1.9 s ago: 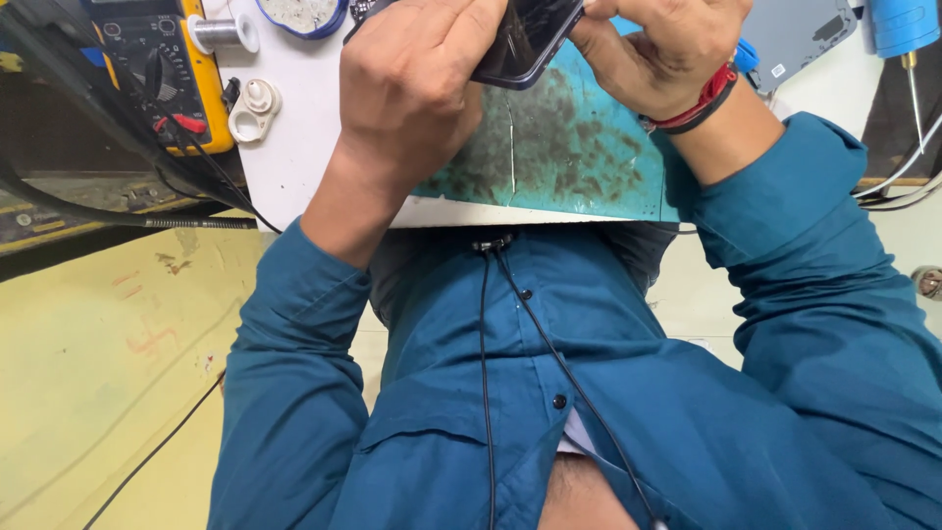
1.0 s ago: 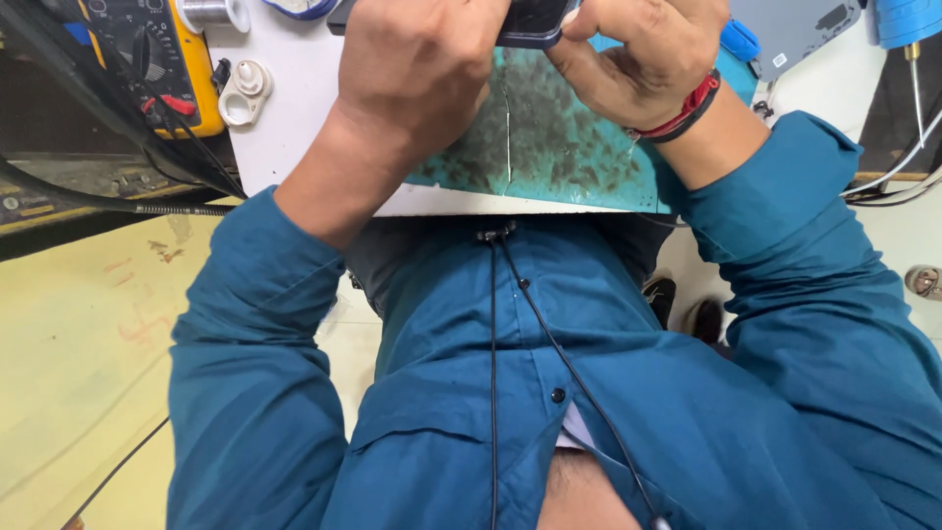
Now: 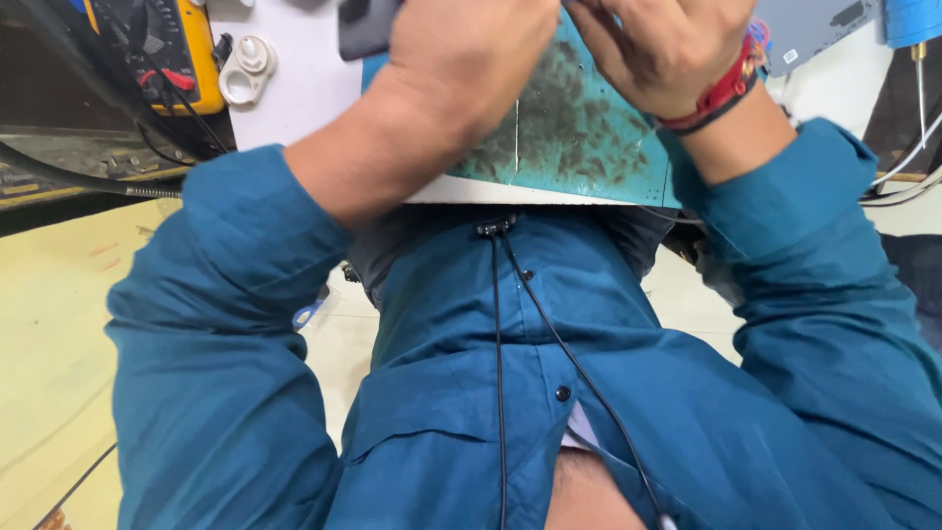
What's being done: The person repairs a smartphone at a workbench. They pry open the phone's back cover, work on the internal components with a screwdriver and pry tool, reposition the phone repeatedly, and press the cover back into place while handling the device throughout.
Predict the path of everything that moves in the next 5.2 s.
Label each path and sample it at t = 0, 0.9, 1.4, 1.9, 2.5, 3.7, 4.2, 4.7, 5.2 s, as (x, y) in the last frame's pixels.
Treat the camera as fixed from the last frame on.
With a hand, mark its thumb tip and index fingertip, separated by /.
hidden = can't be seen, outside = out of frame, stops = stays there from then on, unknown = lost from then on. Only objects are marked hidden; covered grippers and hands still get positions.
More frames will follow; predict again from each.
smartphone with cracked screen: (375, 26) (558, 12) (448, 90) (501, 107) (526, 189) (560, 198) (559, 198) (568, 207) (567, 214)
blue utility knife: (758, 32) (758, 32) hidden hidden (714, 74) (738, 91) (740, 121) (762, 107) (716, 194)
left hand: (508, 21)/(508, 24) (527, 46)/(538, 10) (343, 56)/(471, 14) (392, 51)/(534, 24) (542, 152)/(535, 115) (531, 105)/(638, 175) (531, 98)/(622, 200) (550, 114)/(634, 203) (554, 124)/(641, 197)
right hand: (610, 13)/(610, 9) (625, 77)/(646, 50) (677, 7)/outside (758, 16)/(745, 12) (648, 65)/(656, 52) (648, 128)/(648, 99) (612, 122)/(620, 103) (642, 128)/(644, 114) (614, 172)/(630, 142)

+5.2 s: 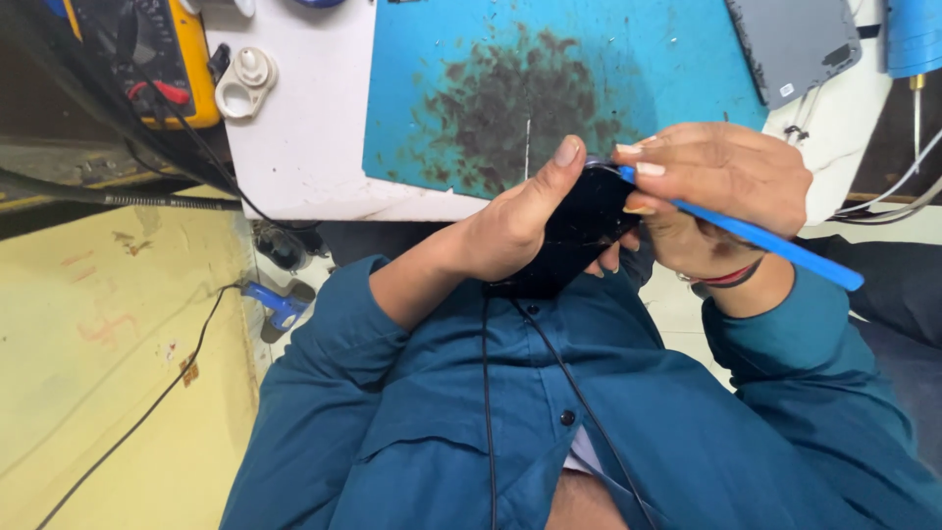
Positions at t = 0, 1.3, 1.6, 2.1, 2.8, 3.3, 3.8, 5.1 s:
smartphone with cracked screen: (574, 231) (602, 228) (600, 217) (523, 183) (494, 238) (503, 248) (516, 241) (519, 239)
blue utility knife: (739, 227) (775, 169) (757, 148) outside stops
left hand: (564, 142)/(646, 214) (630, 274)/(571, 177) (620, 245)/(574, 143) (544, 223)/(539, 85) (503, 271)/(555, 170) (508, 283)/(562, 187) (523, 272)/(573, 180) (554, 250)/(578, 180)
right hand: (627, 194)/(643, 164) (647, 165)/(646, 154) (639, 145)/(642, 134) outside/(649, 7) (556, 219)/(585, 179) (570, 239)/(595, 197) (577, 246)/(604, 206) (606, 207)/(613, 190)

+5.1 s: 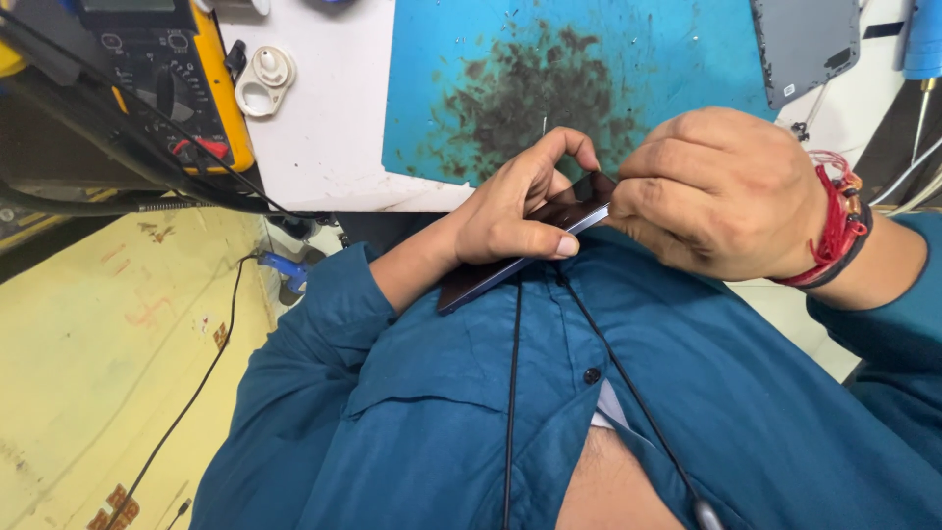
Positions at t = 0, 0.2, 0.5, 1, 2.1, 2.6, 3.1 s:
left hand: (566, 243)/(588, 169) (564, 242)/(585, 168) (561, 228)/(578, 158) (571, 175)/(594, 153) (590, 195)/(600, 158) (593, 192)/(598, 156) (601, 201)/(601, 162)
right hand: (615, 208)/(623, 198) (616, 204)/(616, 193) (622, 212)/(595, 189) (590, 246)/(574, 222) (594, 249)/(571, 220) (610, 224)/(625, 208) (592, 255)/(589, 231)

